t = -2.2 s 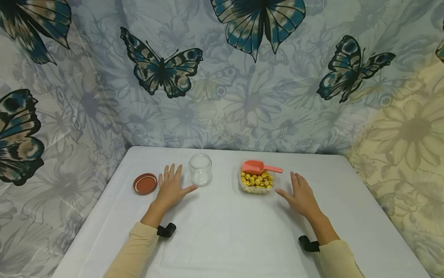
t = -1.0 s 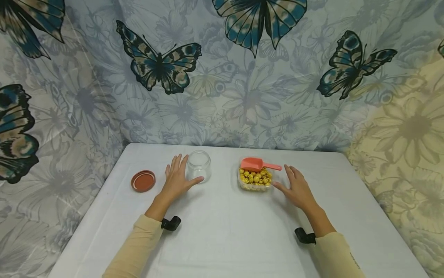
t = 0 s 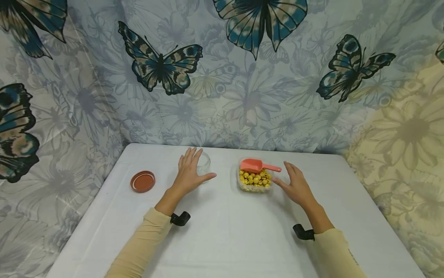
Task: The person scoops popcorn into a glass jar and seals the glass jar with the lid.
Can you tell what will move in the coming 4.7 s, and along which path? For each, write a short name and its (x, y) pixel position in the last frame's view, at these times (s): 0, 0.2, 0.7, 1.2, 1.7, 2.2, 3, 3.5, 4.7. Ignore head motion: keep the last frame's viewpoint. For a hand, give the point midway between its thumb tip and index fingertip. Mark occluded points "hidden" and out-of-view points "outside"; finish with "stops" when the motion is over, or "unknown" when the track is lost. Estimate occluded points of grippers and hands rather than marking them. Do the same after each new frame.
coral plastic scoop: (257, 166) (257, 166) (257, 166) (257, 166) (257, 166) (257, 166) (258, 165) (272, 161) (264, 175)
left hand: (214, 162) (219, 162) (231, 165) (241, 170) (244, 174) (247, 174) stops
right hand: (286, 170) (285, 169) (284, 167) (283, 166) (283, 165) (283, 166) (285, 166) (292, 149) (288, 170)

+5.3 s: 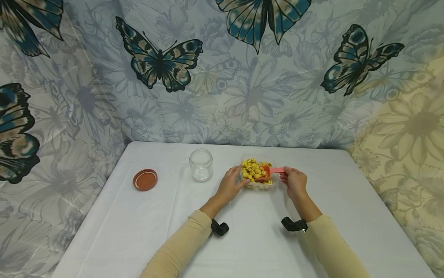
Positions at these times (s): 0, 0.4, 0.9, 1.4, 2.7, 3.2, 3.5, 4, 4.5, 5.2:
coral plastic scoop: (268, 171) (271, 170) (272, 169) (272, 169) (270, 166) (269, 164) (268, 162) (265, 160) (261, 157) (250, 152)
left hand: (252, 173) (252, 173) (252, 174) (252, 175) (252, 176) (250, 174) (248, 171) (245, 164) (239, 159) (226, 153)
right hand: (293, 167) (299, 168) (301, 166) (301, 165) (299, 163) (299, 161) (298, 159) (295, 156) (289, 153) (279, 148)

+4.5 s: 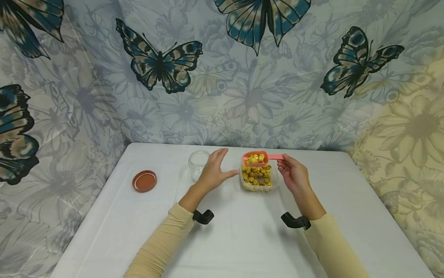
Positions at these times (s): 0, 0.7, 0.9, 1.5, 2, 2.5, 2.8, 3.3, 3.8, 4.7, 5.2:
coral plastic scoop: (260, 158) (249, 154) (247, 153) (235, 151) (226, 154) (224, 155) (223, 154) (220, 150) (215, 150) stops
left hand: (239, 160) (226, 155) (222, 154) (210, 156) (205, 160) stops
right hand: (289, 155) (279, 150) (276, 149) (264, 148) (255, 150) (253, 150) (250, 148) (244, 140) (237, 135) stops

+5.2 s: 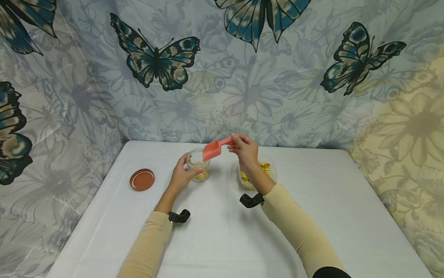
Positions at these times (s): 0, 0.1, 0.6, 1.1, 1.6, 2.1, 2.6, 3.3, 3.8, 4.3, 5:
coral plastic scoop: (214, 148) (215, 148) (218, 148) (223, 147) (231, 144) (244, 142) (255, 146) (266, 154) (267, 159) stops
right hand: (238, 134) (239, 134) (244, 136) (250, 136) (260, 133) (276, 134) (286, 139) (296, 146) (297, 151) (295, 144) (281, 148)

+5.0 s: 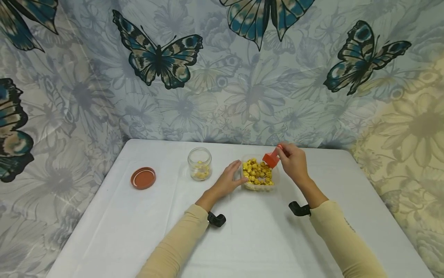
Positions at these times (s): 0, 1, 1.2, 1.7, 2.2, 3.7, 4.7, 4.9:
coral plastic scoop: (273, 158) (266, 170) (268, 170) (270, 169) (271, 169) (270, 168) (269, 165) (269, 164)
right hand: (284, 148) (288, 163) (290, 164) (296, 164) (299, 164) (298, 164) (297, 162) (297, 161)

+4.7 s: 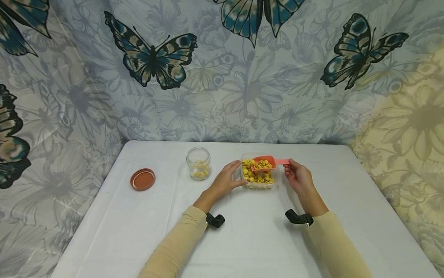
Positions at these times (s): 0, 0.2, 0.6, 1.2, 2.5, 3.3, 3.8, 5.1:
coral plastic scoop: (268, 163) (268, 162) (267, 160) (265, 155) (255, 149) (244, 148) (238, 147) (224, 148)
left hand: (251, 172) (250, 171) (249, 169) (245, 164) (233, 158) (219, 153) (210, 152) (202, 157)
right hand: (296, 159) (295, 158) (295, 156) (294, 152) (284, 146) (272, 143) (266, 142) (250, 142)

